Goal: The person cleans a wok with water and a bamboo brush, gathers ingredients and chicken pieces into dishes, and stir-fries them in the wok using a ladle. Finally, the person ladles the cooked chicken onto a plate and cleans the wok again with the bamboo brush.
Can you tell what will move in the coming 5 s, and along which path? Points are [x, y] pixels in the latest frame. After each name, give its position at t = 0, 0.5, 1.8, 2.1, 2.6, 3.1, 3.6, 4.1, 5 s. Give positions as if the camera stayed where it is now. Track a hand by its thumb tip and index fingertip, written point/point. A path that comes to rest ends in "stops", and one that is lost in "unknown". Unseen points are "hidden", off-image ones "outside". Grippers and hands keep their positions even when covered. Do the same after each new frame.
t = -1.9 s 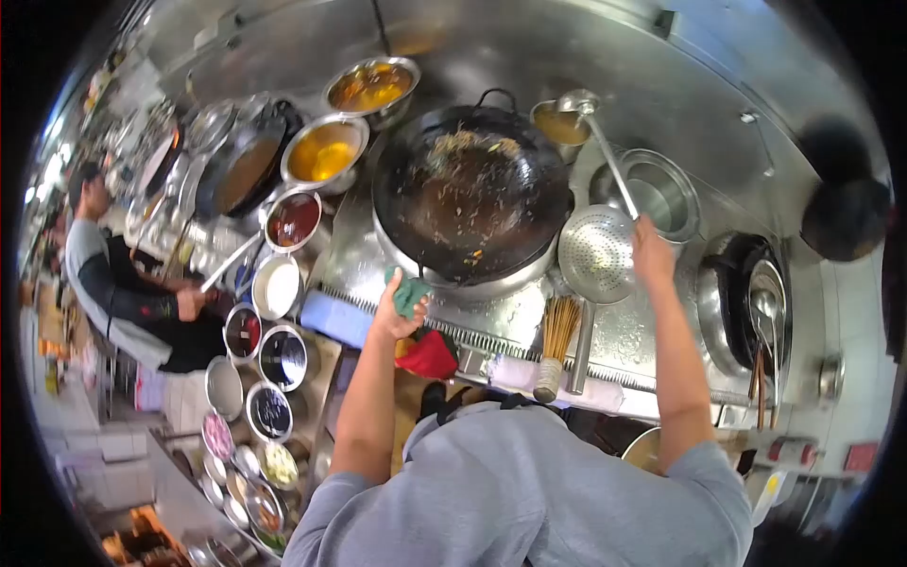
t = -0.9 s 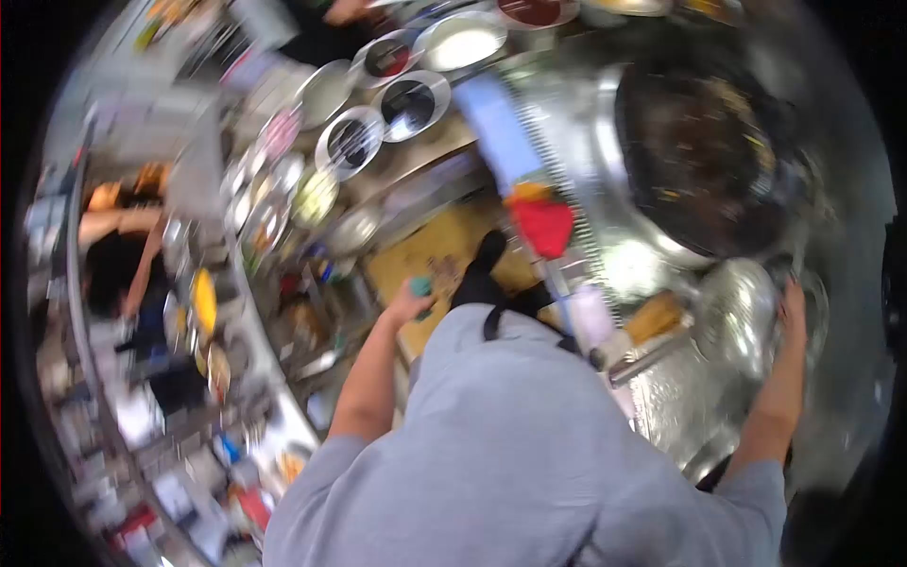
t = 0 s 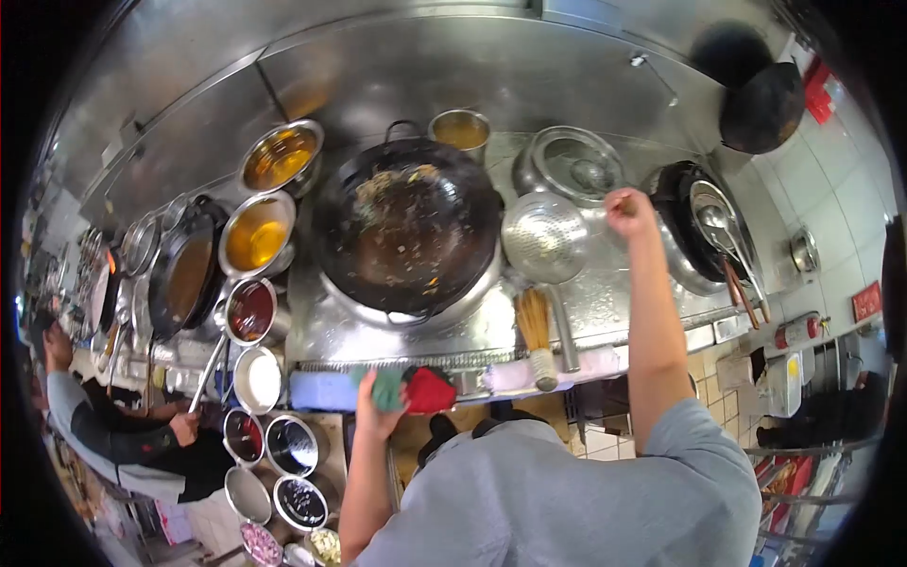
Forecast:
black two-handled wok: [408, 227] [402, 230] [403, 236] [403, 236] [400, 244] [404, 243] [403, 239] [391, 238] [386, 239]
long steel ladle with wooden grip: [604, 191] [563, 215] [607, 188] [607, 190] [558, 267] [574, 285] [564, 335] stops
bamboo wok brush: [537, 335] [537, 335] [537, 335] [537, 335] [537, 335] [537, 335] [536, 332] [508, 292] [376, 220]
green cloth: [383, 387] [398, 318] [431, 385] [439, 389] [425, 391] stops
left hand: [371, 371]/[395, 377] [398, 299]/[405, 307] [432, 398]/[413, 371] [445, 397]/[425, 362] [418, 326]/[409, 328] [417, 327]/[419, 320] [419, 327]/[421, 319] [418, 328]/[419, 320] [415, 330]/[413, 323]
right hand: [621, 190]/[629, 194] [612, 241]/[573, 227] [604, 215]/[601, 215] [629, 192]/[639, 198] [627, 296]/[582, 289] [587, 367]/[598, 337] [544, 370]/[558, 352] [536, 353]/[539, 310] [377, 242]/[383, 241]

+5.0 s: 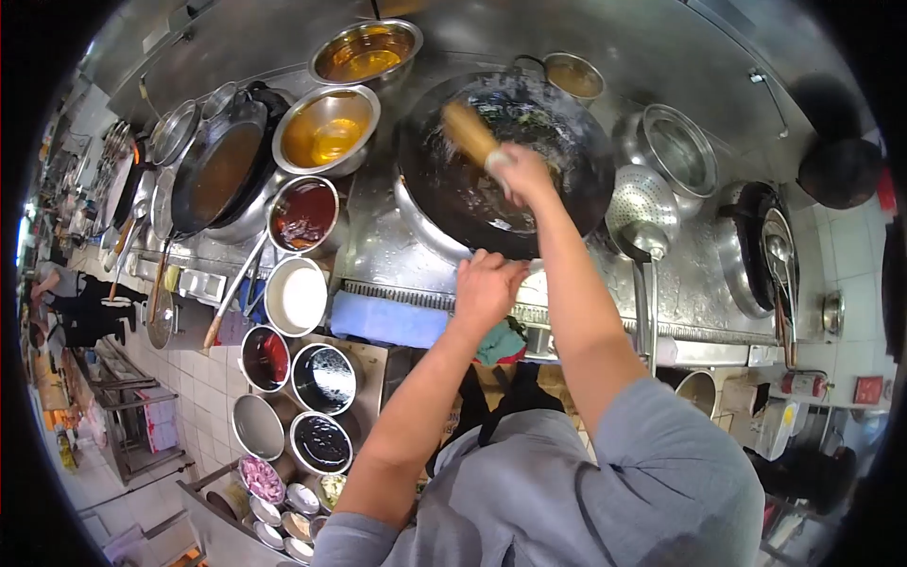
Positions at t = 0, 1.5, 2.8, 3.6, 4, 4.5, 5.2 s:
black two-handled wok: [505, 166] [505, 165] [506, 163] [510, 168] [515, 178] [534, 152] [483, 181]
bamboo wok brush: [479, 142] [510, 146] [517, 124] [566, 209] [679, 191] [609, 248] [581, 232]
left hand: [521, 277]/[520, 268] [527, 270]/[510, 271] [527, 273]/[505, 270] [482, 249]/[487, 256] [452, 247]/[451, 263] [465, 192]/[455, 210] [363, 224]/[353, 246]
right hand: [492, 166]/[494, 166] [547, 162]/[546, 158] [548, 138]/[550, 142] [606, 230]/[599, 214] [703, 231]/[701, 220] [644, 309]/[653, 281] [621, 301]/[624, 267]

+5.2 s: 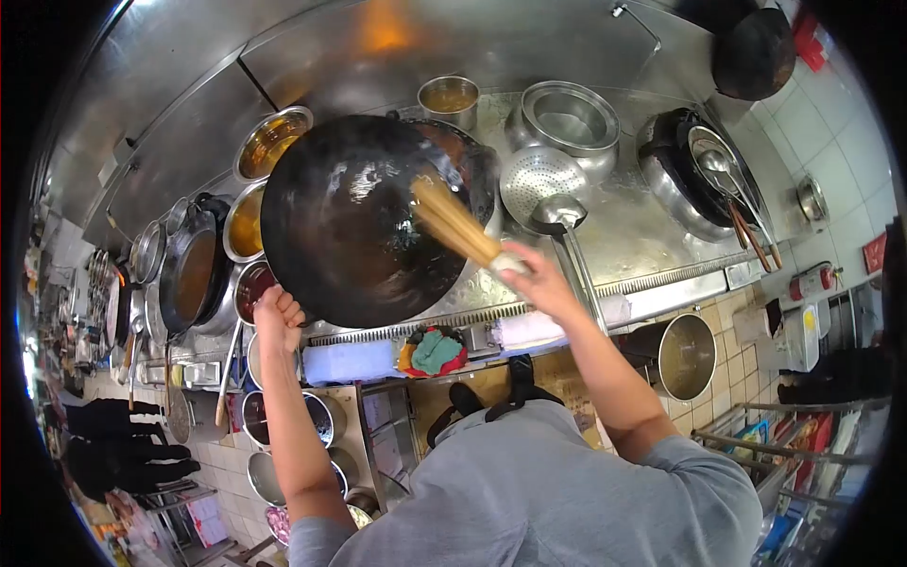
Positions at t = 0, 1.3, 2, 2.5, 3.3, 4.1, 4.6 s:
black two-handled wok: [366, 221] hidden [398, 200] stops
long steel ladle with wooden grip: [582, 272] [587, 126] [578, 141] [564, 186] [396, 311] [574, 145] [531, 207]
bamboo wok brush: [465, 230] [533, 278] stops
left hand: [279, 284]/[274, 301] [393, 354]/[405, 358] [423, 283]/[423, 273] [426, 281]/[426, 273] [420, 282]/[423, 273] [370, 392]/[375, 396] [411, 282]/[408, 281]
right hand: [502, 274]/[505, 244] [565, 144]/[569, 143] [595, 153]/[596, 153] [624, 192]/[606, 185] [460, 330]/[444, 331] [596, 139]/[600, 141] [616, 177]/[574, 166]

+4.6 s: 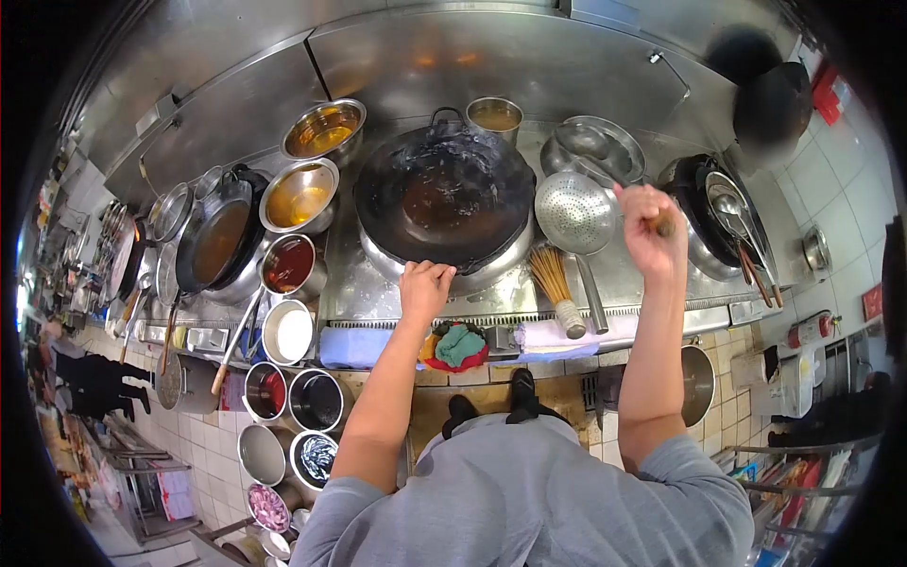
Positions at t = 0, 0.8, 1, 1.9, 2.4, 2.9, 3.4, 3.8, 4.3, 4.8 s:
black two-handled wok: [444, 198] [439, 197] [438, 199] [427, 201] [431, 197] [435, 194] [432, 193] [437, 193] [439, 197] [440, 177]
long steel ladle with wooden grip: [612, 177] [610, 289] [598, 290] [583, 262] stops
bamboo wok brush: [557, 289] [557, 289] [557, 289] [487, 199] [443, 161] [403, 221] [461, 210] [421, 220] [529, 153] [494, 215]
left hand: [452, 271]/[448, 269] [459, 274]/[452, 275] [461, 271]/[453, 271] [461, 272]/[455, 273] [464, 274]/[457, 275] [461, 274]/[454, 273] [458, 270]/[450, 275] [441, 258]/[428, 264] [421, 259]/[422, 271] [387, 213]/[379, 227]
right hand: [651, 190]/[616, 180] [624, 364]/[632, 338] [614, 356]/[621, 335] [509, 186]/[505, 181] [453, 181]/[459, 178] [426, 235]/[426, 223] [493, 222]/[486, 212] [448, 232]/[447, 225] [553, 180]/[558, 167] [526, 248]/[530, 227]

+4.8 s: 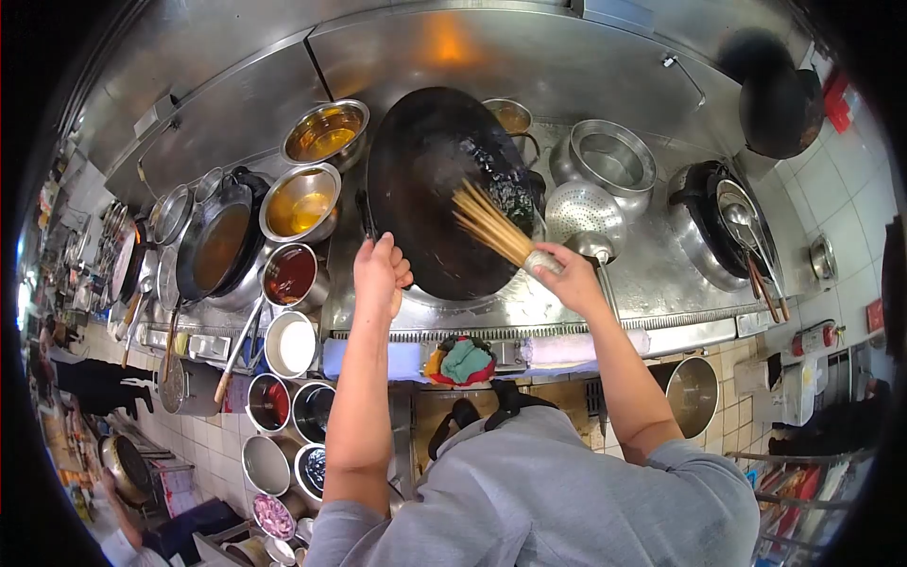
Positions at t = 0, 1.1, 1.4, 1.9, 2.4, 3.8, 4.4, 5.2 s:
long steel ladle with wooden grip: [608, 291] [608, 291] [608, 291] [608, 291] [608, 291] [607, 255] [327, 225] [464, 231]
bamboo wok brush: [503, 231] [545, 8] [403, 227] [406, 236] [423, 246] [539, 306] stops
left hand: [391, 233]/[384, 249] [436, 279]/[441, 287] [435, 278]/[443, 281] [431, 281]/[441, 284] [429, 282]/[439, 286] [458, 320]/[453, 309] [423, 481]/[421, 483] [421, 455]/[418, 455]
right hand: [537, 269]/[541, 245] [561, 53]/[571, 21] [434, 259]/[432, 239] [447, 264]/[437, 238] [467, 261]/[451, 240] [619, 330]/[613, 328] [372, 266]/[367, 257] [503, 280]/[499, 268]

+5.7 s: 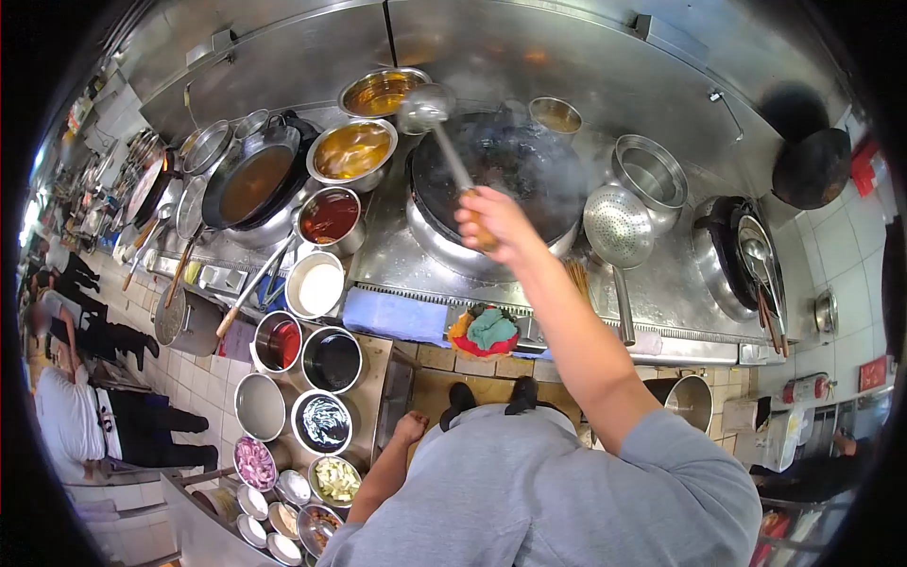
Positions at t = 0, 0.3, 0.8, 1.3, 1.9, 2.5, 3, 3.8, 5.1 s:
long steel ladle with wooden grip: [452, 160] [397, 159] [376, 242] [369, 236] [367, 244] [380, 243] [570, 107] [671, 176] [659, 291]
left hand: [427, 418]/[423, 420] [417, 436]/[414, 437] [421, 436]/[418, 440] [419, 436]/[414, 438] [418, 430]/[416, 432] [422, 440]/[418, 443] [426, 435]/[426, 436] [528, 381]/[513, 368] [502, 528]/[501, 528]
right hand: [463, 201]/[469, 199] [415, 207]/[413, 191] [433, 289]/[426, 265] [422, 287]/[414, 254] [402, 285]/[401, 265] [422, 303]/[419, 275] [581, 163]/[581, 150] [670, 227]/[676, 220] [650, 345]/[653, 355]

